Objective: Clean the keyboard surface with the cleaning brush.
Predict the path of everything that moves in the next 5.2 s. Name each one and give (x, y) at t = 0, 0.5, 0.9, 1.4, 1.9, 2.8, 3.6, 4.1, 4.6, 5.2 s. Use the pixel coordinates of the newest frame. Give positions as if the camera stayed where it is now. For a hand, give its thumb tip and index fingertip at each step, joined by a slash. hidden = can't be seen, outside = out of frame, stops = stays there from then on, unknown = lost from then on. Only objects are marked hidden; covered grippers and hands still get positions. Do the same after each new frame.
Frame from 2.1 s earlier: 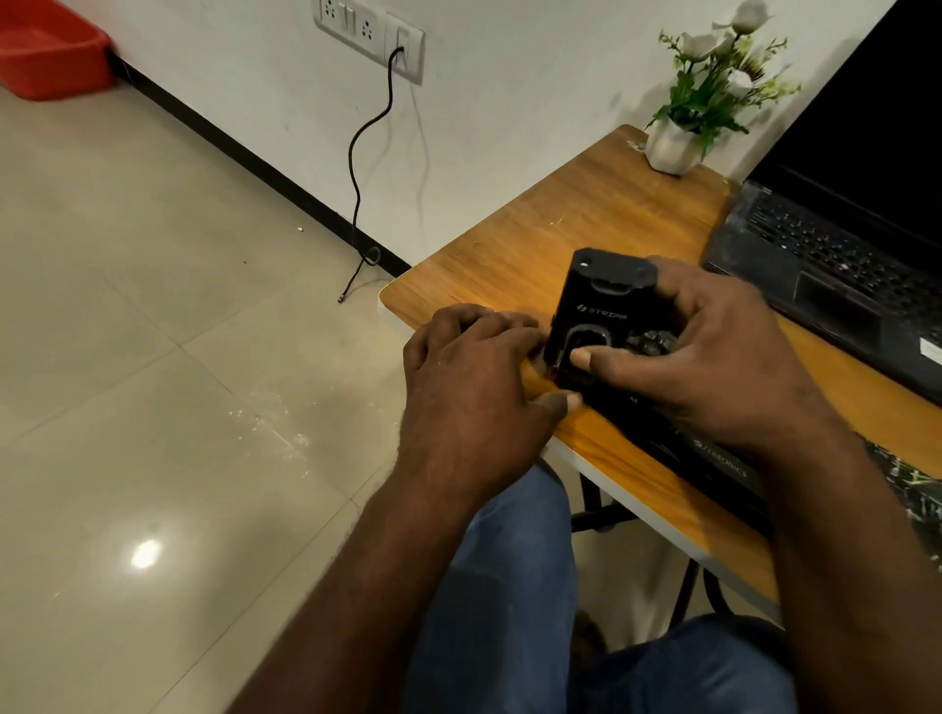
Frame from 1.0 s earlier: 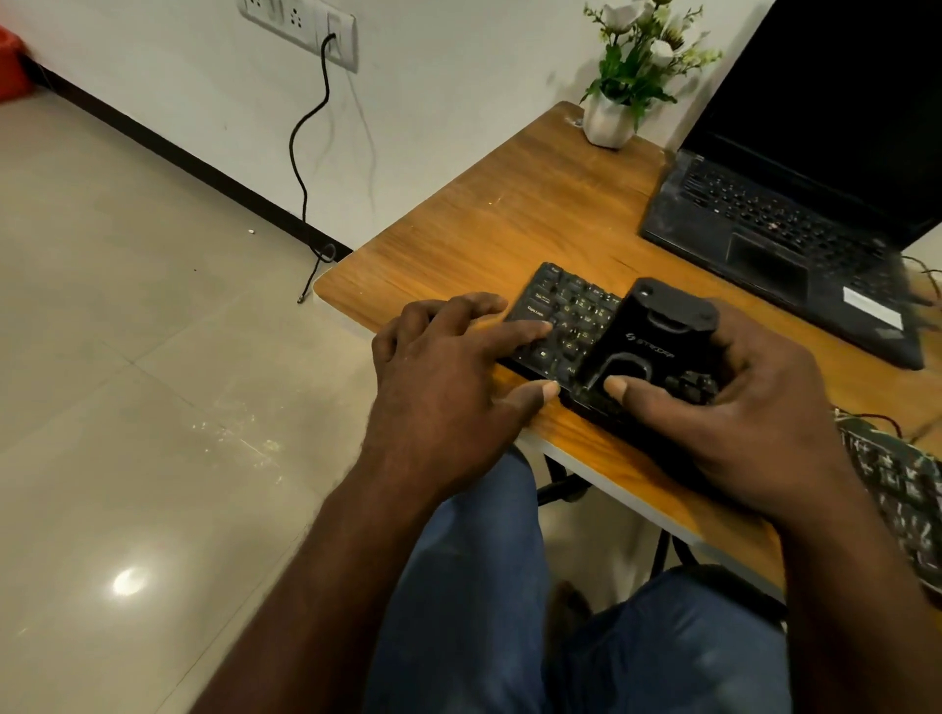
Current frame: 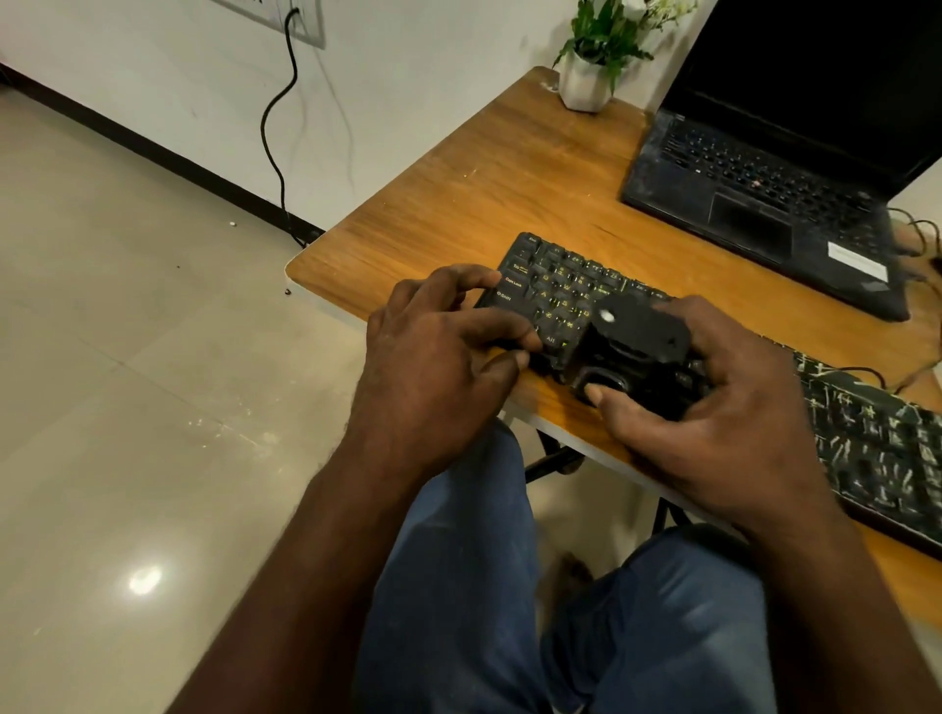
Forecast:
black rectangular cleaning brush: (627, 353) (626, 360) (681, 405) (652, 403) (686, 410) (691, 412) (631, 406) (782, 463) (667, 410) (726, 396)
left hand: (523, 353)/(540, 334) (503, 357)/(542, 334) (512, 352)/(542, 333) (533, 361)/(568, 343) (548, 366)/(574, 349) (541, 368)/(585, 349) (554, 367)/(594, 351) (545, 366)/(585, 355) (544, 364)/(580, 348) (544, 369)/(563, 350)
right hand: (598, 387)/(622, 336) (588, 390)/(622, 338) (644, 430)/(671, 380) (622, 424)/(651, 382) (649, 428)/(691, 401) (654, 435)/(703, 399) (622, 418)/(654, 386) (743, 465)/(789, 448) (641, 421)/(679, 393) (677, 415)/(728, 372)

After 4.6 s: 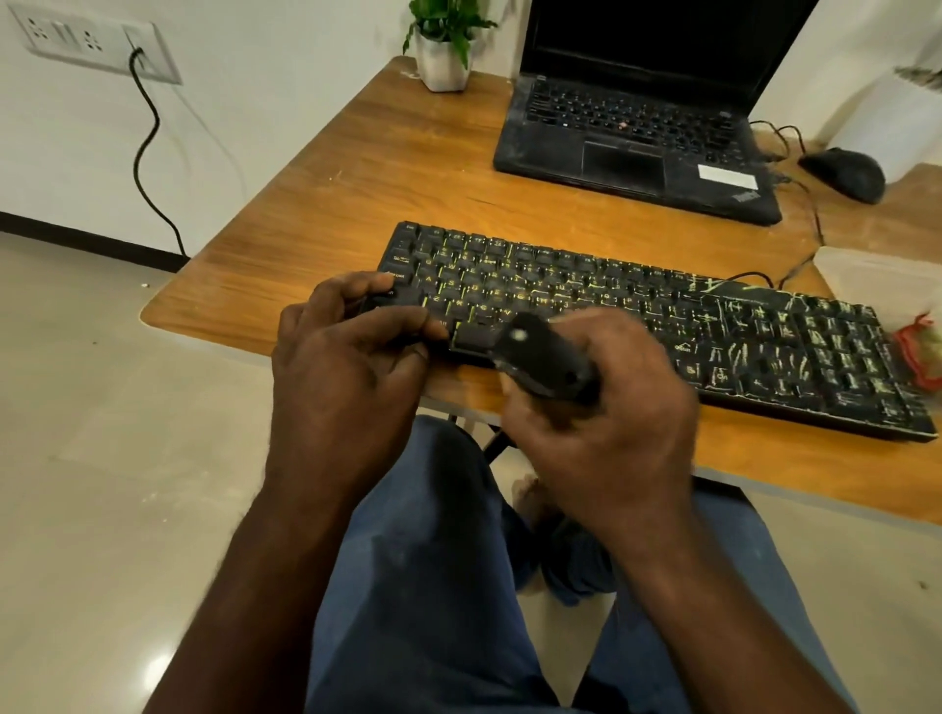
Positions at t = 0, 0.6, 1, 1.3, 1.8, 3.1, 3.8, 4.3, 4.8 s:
black rectangular cleaning brush: (539, 358) (587, 330) (490, 244) (476, 252) (489, 193) (449, 225) (453, 217) (464, 198) (456, 228)
left hand: (424, 344)/(446, 319) (425, 349)/(436, 325) (401, 344)/(420, 321) (402, 343)/(418, 319) (401, 344)/(420, 306) (409, 351)/(419, 306) (414, 349)/(422, 306) stops
right hand: (519, 376)/(544, 339) (547, 361)/(585, 307) (461, 279)/(479, 205) (455, 291)/(462, 210) (457, 228)/(479, 160) (447, 265)/(428, 185) (453, 248)/(441, 198) (457, 235)/(454, 186) (465, 251)/(459, 222)

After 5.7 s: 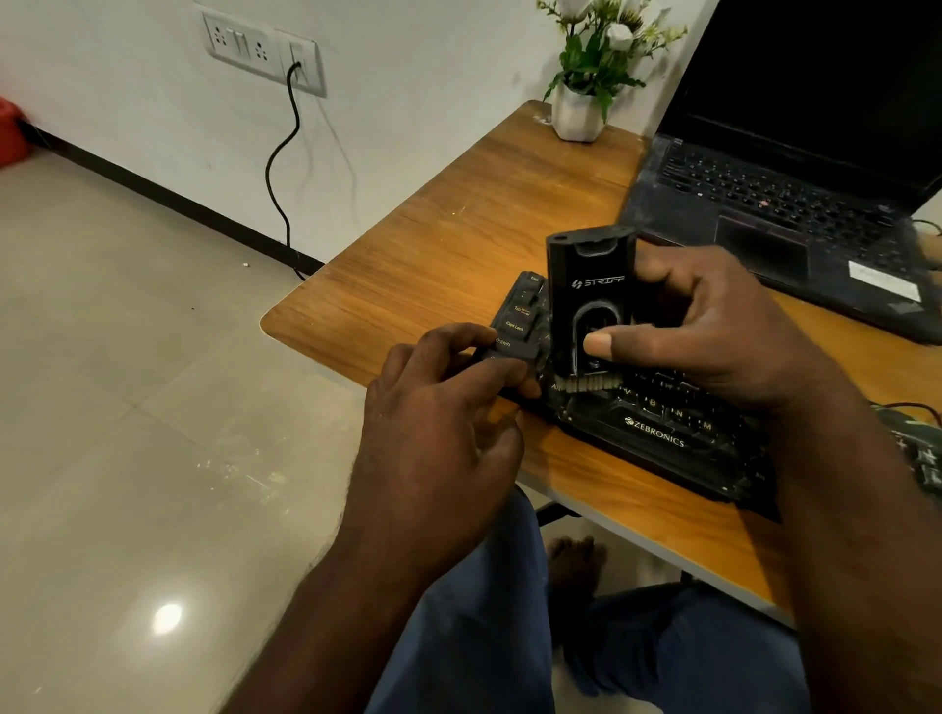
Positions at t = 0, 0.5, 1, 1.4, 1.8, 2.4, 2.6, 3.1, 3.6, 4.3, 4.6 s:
black rectangular cleaning brush: (590, 305) (578, 308) (581, 284) (587, 281) (594, 266) (582, 262) (565, 282) (591, 252) (576, 264) (608, 233) (565, 257)
right hand: (594, 338)/(584, 299) (581, 347)/(568, 298) (573, 324)/(571, 276) (583, 318)/(577, 277) (584, 309)/(590, 265) (570, 300)/(575, 255) (557, 322)/(561, 278) (578, 282)/(590, 230) (569, 290)/(582, 243) (589, 260)/(616, 214) (552, 287)/(569, 227)

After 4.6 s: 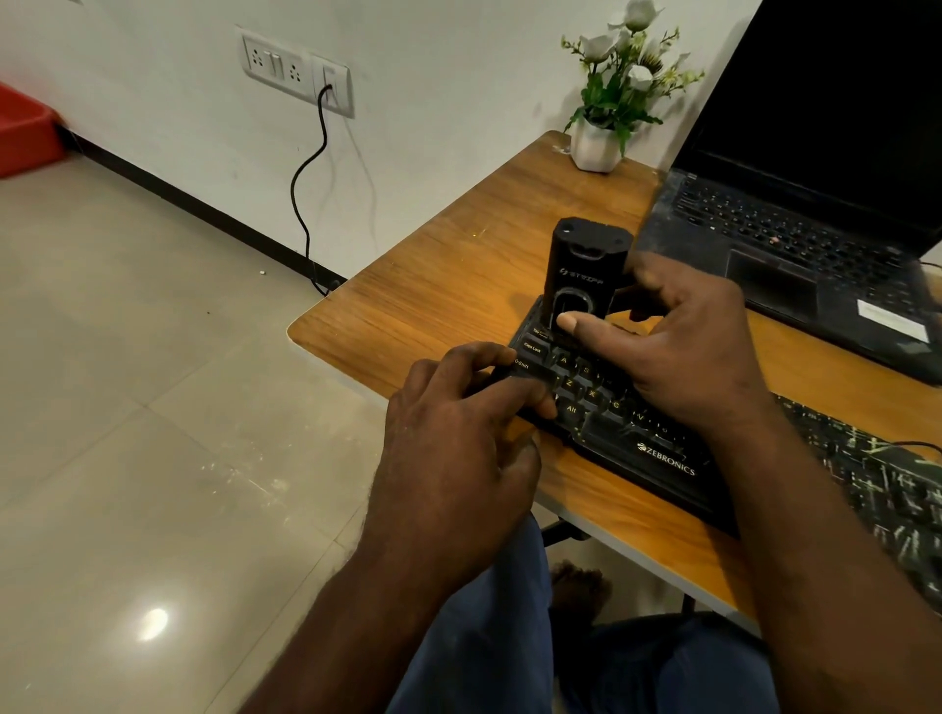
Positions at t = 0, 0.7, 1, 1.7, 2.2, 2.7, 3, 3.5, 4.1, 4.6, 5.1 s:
black rectangular cleaning brush: (584, 283) (622, 261) (618, 260) (622, 262) (640, 266) (621, 287) (627, 281) (639, 271) (614, 273) (644, 273) (657, 275)
left hand: (540, 441)/(558, 397) (541, 439)/(558, 398) (541, 438)/(558, 397) (539, 438)/(555, 399) (542, 441)/(560, 398) (581, 442)/(562, 403) (561, 443)/(560, 405) stops
right hand: (571, 311)/(589, 255) (599, 284)/(635, 231) (600, 285)/(632, 235) (603, 282)/(636, 236) (625, 286)/(651, 249) (616, 308)/(626, 274) (620, 304)/(632, 266) (624, 292)/(650, 247) (606, 295)/(625, 247) (630, 287)/(650, 256) (646, 287)/(660, 259)

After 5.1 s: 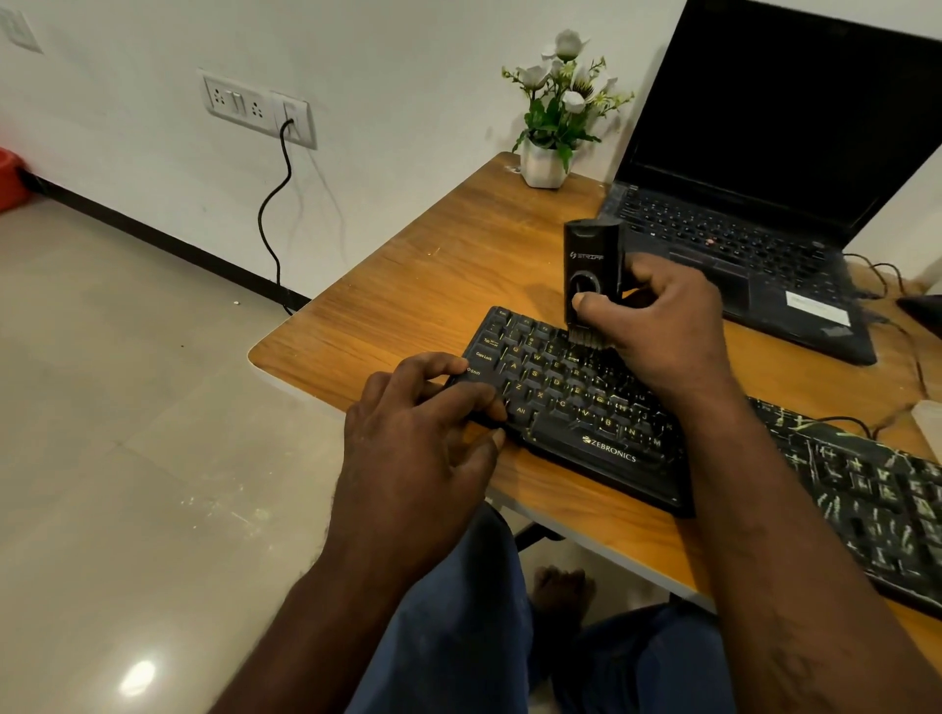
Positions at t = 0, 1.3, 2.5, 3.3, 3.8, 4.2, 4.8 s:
black rectangular cleaning brush: (592, 280) (583, 272) (583, 271) (624, 294) (626, 292) (639, 290) (631, 285)
left hand: (502, 438)/(504, 401) (503, 438)/(506, 404) (518, 434)/(505, 402) (511, 423)/(503, 408) (516, 399)/(493, 407) (581, 301)/(548, 318) (587, 314)/(555, 320)
right hand: (581, 291)/(594, 265) (570, 289)/(592, 255) (568, 292)/(587, 265) (613, 313)/(619, 291) (619, 312)/(625, 279) (629, 306)/(643, 270) (622, 305)/(639, 255)

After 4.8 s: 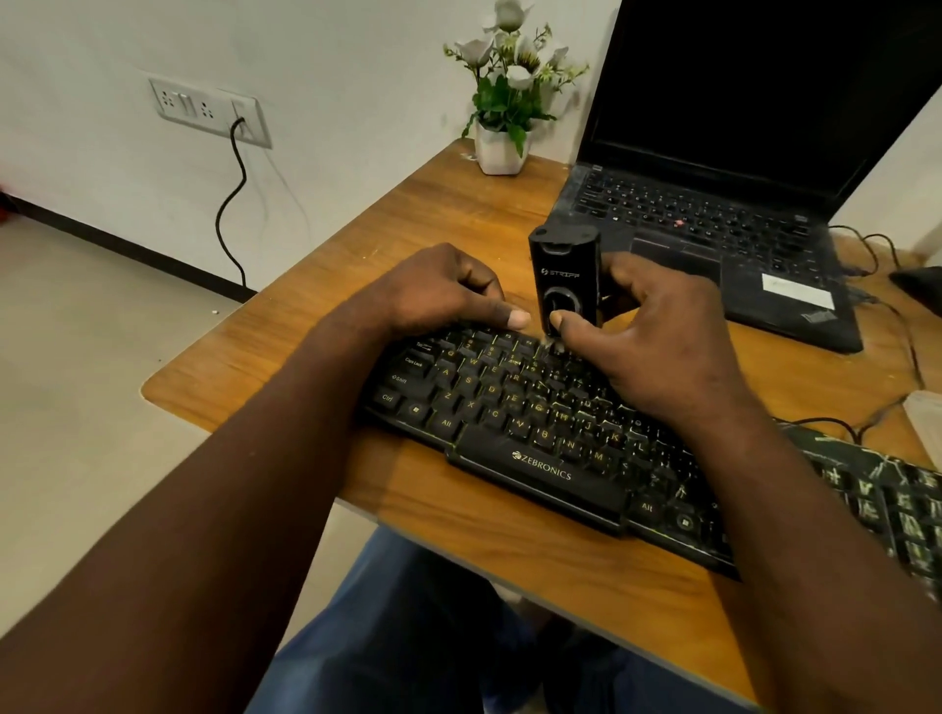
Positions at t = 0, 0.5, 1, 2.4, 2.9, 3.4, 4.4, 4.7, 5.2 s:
black rectangular cleaning brush: (567, 283) (566, 284) (531, 295) (547, 303) (478, 268) (626, 327) (573, 283) (553, 298) (553, 299)
left hand: (525, 316)/(495, 324) (522, 313)/(495, 324) (486, 302)/(480, 319) (513, 294)/(494, 311) (477, 277)/(469, 294) (506, 279)/(481, 298) (514, 265)/(493, 298) (509, 267)/(493, 297) (510, 271)/(491, 302)
right hand: (556, 307)/(576, 248) (557, 312)/(573, 254) (513, 331)/(525, 276) (528, 342)/(541, 277) (456, 310)/(470, 227) (606, 377)/(613, 305) (560, 313)/(572, 271) (547, 331)/(554, 287) (538, 331)/(547, 281)

